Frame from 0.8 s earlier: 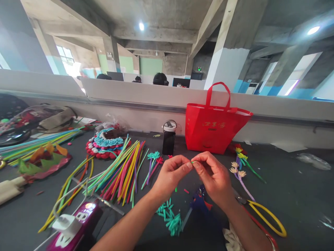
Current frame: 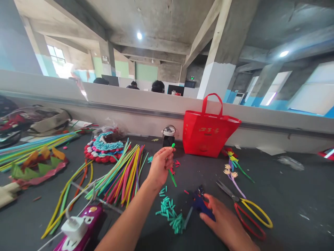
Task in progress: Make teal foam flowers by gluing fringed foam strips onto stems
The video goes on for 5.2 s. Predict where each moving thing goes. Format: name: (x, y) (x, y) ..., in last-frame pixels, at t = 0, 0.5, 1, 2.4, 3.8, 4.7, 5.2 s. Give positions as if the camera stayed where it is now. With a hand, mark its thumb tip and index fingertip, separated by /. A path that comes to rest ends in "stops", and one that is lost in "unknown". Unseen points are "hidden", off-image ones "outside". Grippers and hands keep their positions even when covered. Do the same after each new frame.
blue hot glue gun: (201, 204) (214, 200) (234, 157) (208, 159) stops
right hand: (205, 211)/(203, 196) (219, 210)/(215, 197) (225, 164)/(214, 160) (204, 170)/(198, 172) (203, 169)/(200, 168) (201, 171)/(200, 168) (201, 171)/(201, 174)

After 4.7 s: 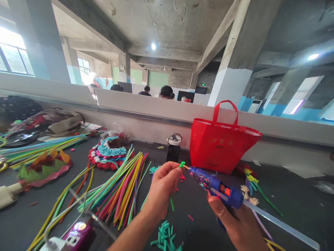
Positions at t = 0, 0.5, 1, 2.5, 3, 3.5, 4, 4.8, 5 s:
green pipe-cleaner stem: (182, 165) (181, 165) (181, 165) (183, 171) (184, 172) (186, 175) (185, 174) (181, 166) (182, 166)
blue hot glue gun: (218, 187) (220, 188) (226, 188) (224, 199) (222, 205) (225, 202) (248, 207) (217, 244) (215, 243)
left hand: (183, 168)/(182, 172) (182, 168)/(181, 172) (182, 168)/(180, 174) (183, 172)/(181, 179) (186, 173)/(182, 180) (188, 177)/(185, 181) (186, 175)/(181, 182) (181, 168)/(179, 174) (183, 168)/(180, 174)
right hand: (210, 201)/(209, 194) (210, 201)/(209, 201) (218, 198)/(211, 196) (217, 209)/(215, 194) (217, 214)/(210, 201) (218, 212)/(212, 202) (230, 211)/(224, 202) outside/(222, 248) (217, 244)/(215, 233)

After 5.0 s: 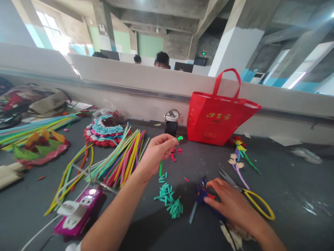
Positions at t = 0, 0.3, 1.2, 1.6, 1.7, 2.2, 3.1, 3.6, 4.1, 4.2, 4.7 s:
green pipe-cleaner stem: (179, 139) (179, 138) (179, 140) (180, 140) (182, 141) (188, 146) (190, 148) (190, 148) (188, 145) (188, 145) (185, 141)
short teal strip: hidden hidden hidden (175, 175) (185, 165) (195, 149) (195, 148) (194, 148) (194, 143) (193, 142) (190, 138)
left hand: (179, 140)/(176, 146) (178, 140)/(175, 146) (178, 140)/(175, 148) (180, 141)/(176, 148) (182, 141)/(178, 149) (189, 145)/(184, 152) (191, 149)/(188, 154) (191, 149)/(188, 155) (188, 145)/(187, 154) (188, 144)/(188, 153) (186, 141)/(184, 151)
right hand: (206, 195)/(204, 188) (169, 175)/(166, 176) (168, 178)/(163, 179) (178, 171)/(175, 173) (187, 162)/(186, 163) (200, 149)/(200, 150) (199, 148)/(199, 150) (198, 148)/(198, 149) (206, 148)/(204, 146) (203, 148)/(201, 147) (195, 150)/(194, 151)

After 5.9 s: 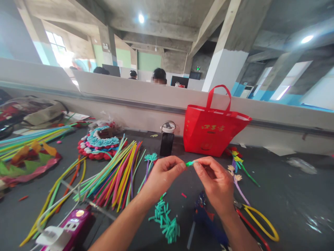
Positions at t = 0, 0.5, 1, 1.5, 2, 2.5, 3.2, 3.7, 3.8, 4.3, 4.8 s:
green pipe-cleaner stem: (188, 165) (181, 156) (183, 162) (183, 162) (184, 165) (185, 165) (185, 164) (181, 161) (179, 160) (175, 156) (173, 156)
blue hot glue gun: (204, 215) (204, 215) (205, 214) (253, 196) (223, 189) (221, 188) (219, 187) (235, 201) (233, 203) (207, 211) (203, 216)
short teal strip: (192, 162) (186, 151) (189, 159) (188, 160) (189, 163) (190, 163) (189, 162) (186, 158) (184, 156) (180, 152) (178, 153)
left hand: (187, 164)/(185, 171) (181, 156)/(180, 165) (183, 159)/(178, 171) (182, 160)/(178, 171) (183, 162)/(179, 172) (183, 162)/(178, 173) (183, 162)/(178, 173) (181, 160)/(174, 169) (179, 159)/(173, 169) (174, 155)/(170, 166) (173, 155)/(169, 165)
right hand: (196, 164)/(195, 166) (200, 174)/(198, 173) (215, 227)/(207, 212) (237, 203)/(224, 197) (225, 204)/(212, 200) (222, 203)/(212, 203) (217, 200)/(212, 202) (230, 225)/(208, 197) (220, 226)/(209, 195) (206, 217)/(211, 213) (208, 221)/(207, 210)

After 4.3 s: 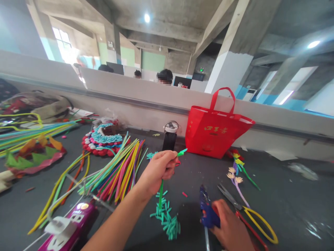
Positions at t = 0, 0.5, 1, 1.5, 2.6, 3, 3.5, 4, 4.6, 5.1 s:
green pipe-cleaner stem: (179, 155) (177, 155) (180, 156) (182, 157) (189, 164) (190, 163) (190, 163) (189, 163) (186, 158) (184, 157)
short teal strip: (184, 151) (183, 152) (185, 154) (187, 154) (194, 161) (194, 161) (194, 161) (193, 161) (191, 155) (189, 153)
short teal strip: hidden hidden hidden (188, 178) (195, 163) (194, 162) (194, 162) (193, 162) (193, 157) (192, 155)
left hand: (179, 154)/(174, 164) (178, 153)/(173, 163) (180, 155)/(175, 165) (182, 156)/(177, 165) (190, 161)/(187, 171) (189, 162)/(186, 172) (190, 162)/(187, 171) (190, 163)/(187, 172) (187, 157)/(182, 167) (184, 159)/(181, 165)
right hand: (207, 216)/(211, 213) (208, 220)/(207, 210) (170, 192)/(165, 198) (189, 178)/(188, 178) (198, 163)/(199, 164) (198, 163)/(198, 163) (198, 163)/(198, 164) (198, 162)/(198, 164) (201, 161)/(202, 157) (197, 164)/(196, 163)

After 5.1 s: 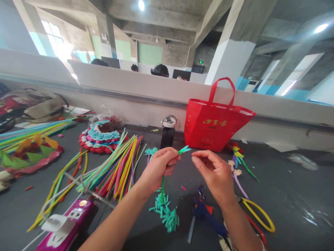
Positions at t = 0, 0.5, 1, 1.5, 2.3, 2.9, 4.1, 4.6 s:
green pipe-cleaner stem: (181, 152) (182, 151) (187, 155) (182, 152) (180, 151) (181, 151) (178, 148) (175, 145)
short teal strip: (185, 148) (186, 145) (192, 150) (187, 145) (185, 144) (185, 143) (180, 141) (177, 138)
short teal strip: (188, 150) (188, 147) (195, 152) (188, 145) (186, 144) (187, 143) (182, 142) (180, 139)
left hand: (180, 154)/(177, 160) (183, 152)/(181, 159) (188, 155)/(186, 163) (183, 155)/(184, 162) (181, 153)/(181, 160) (181, 153)/(183, 159) (181, 150)/(179, 158) (176, 148)/(176, 156)
right hand: (194, 158)/(193, 157) (185, 161)/(186, 158) (194, 160)/(193, 164) (199, 155)/(195, 157) (199, 157)/(198, 162) (207, 151)/(205, 162) (215, 153)/(218, 169) (228, 144)/(226, 141)

